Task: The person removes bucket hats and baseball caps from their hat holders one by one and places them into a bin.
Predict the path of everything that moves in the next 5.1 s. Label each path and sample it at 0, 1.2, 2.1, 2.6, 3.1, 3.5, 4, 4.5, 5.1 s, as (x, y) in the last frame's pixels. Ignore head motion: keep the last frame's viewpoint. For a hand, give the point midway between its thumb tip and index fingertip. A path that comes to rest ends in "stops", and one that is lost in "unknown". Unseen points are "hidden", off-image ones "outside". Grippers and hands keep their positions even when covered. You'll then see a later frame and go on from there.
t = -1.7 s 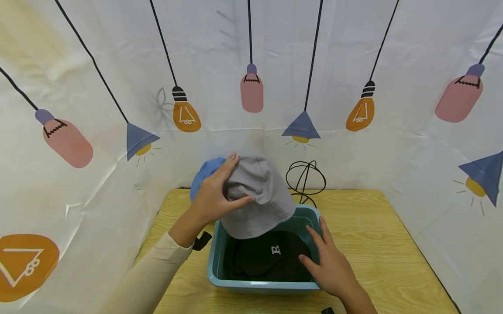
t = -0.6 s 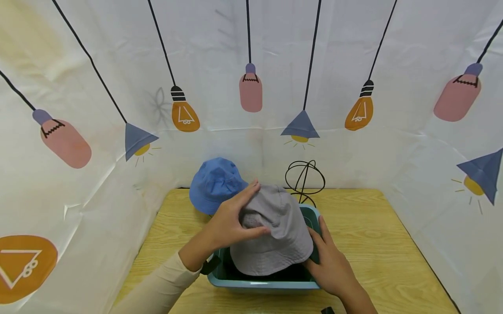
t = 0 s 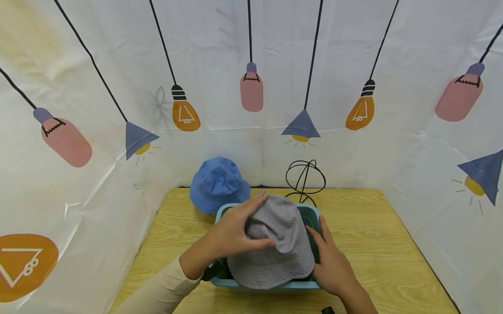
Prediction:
gray bucket hat: (272, 242) (270, 237) (267, 245) (269, 246) (271, 249) (272, 252) (276, 256) (279, 258) (279, 259)
left hand: (273, 221) (264, 217) (265, 228) (268, 232) (276, 242) (282, 247) (286, 255) (287, 260) (287, 263)

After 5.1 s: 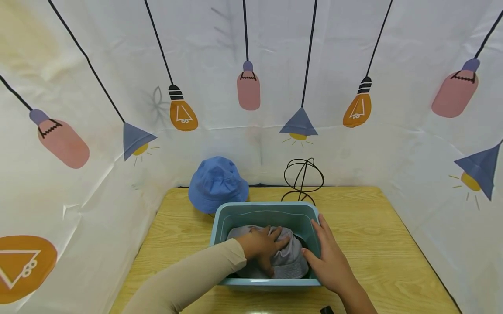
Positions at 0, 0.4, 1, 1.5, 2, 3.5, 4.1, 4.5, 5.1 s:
gray bucket hat: (278, 257) (278, 254) (274, 258) (274, 261) (275, 261) (273, 254) (269, 249) stops
left hand: (286, 261) (286, 249) (281, 259) (281, 261) (283, 262) (285, 253) (283, 231) (270, 212) (247, 186)

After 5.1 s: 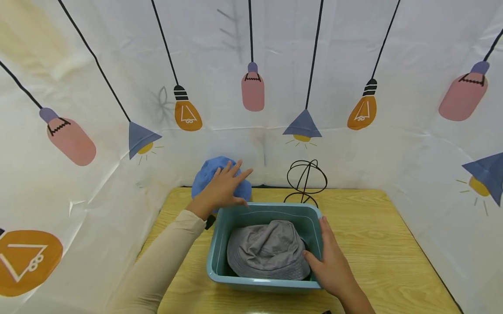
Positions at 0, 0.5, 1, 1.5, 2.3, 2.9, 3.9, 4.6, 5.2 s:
blue bucket hat: (220, 177) (220, 177) (220, 177) (232, 186) (234, 182) (232, 180) (227, 181) (224, 172) (224, 175)
left hand: (250, 187) (234, 174) (226, 169) (230, 166) (223, 162) (220, 158) (213, 157) (215, 148) (216, 151)

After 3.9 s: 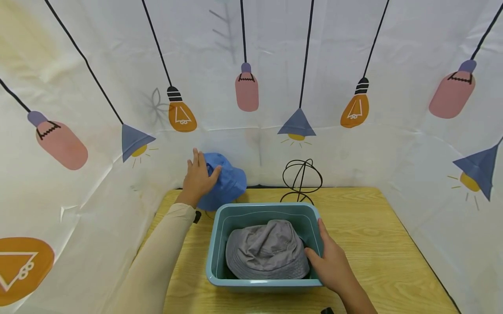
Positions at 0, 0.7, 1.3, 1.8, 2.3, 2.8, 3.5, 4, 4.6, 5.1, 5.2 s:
blue bucket hat: (222, 181) (219, 172) (219, 175) (226, 175) (218, 170) (210, 173) (216, 177) (221, 173) (228, 173) (227, 162) (229, 160)
left hand: (208, 158) (210, 149) (211, 152) (224, 154) (211, 148) (195, 147) (205, 153) (223, 153) (233, 159) (226, 145) (225, 143)

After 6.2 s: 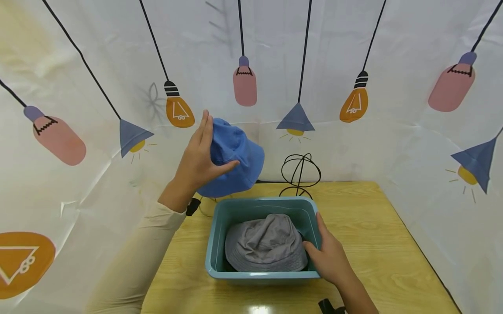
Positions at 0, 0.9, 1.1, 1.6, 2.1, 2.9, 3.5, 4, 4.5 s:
blue bucket hat: (231, 158) (245, 172) (250, 179) (263, 200) (272, 218) (278, 232) (278, 234) (279, 241) (278, 242)
left hand: (225, 140) (238, 154) (245, 160) (261, 183) (272, 203) (277, 220) (279, 231) (281, 243) (279, 236)

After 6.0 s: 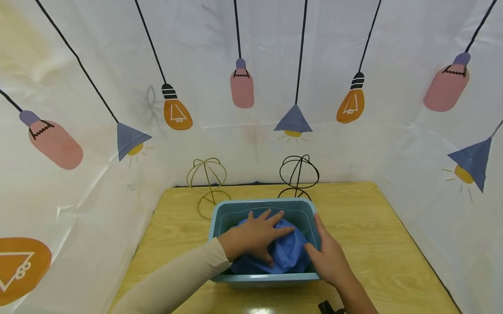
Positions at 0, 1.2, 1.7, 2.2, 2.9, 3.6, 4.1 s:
left hand: (287, 250) (276, 261) (276, 262) (276, 261) (275, 260) (273, 249) (268, 254)

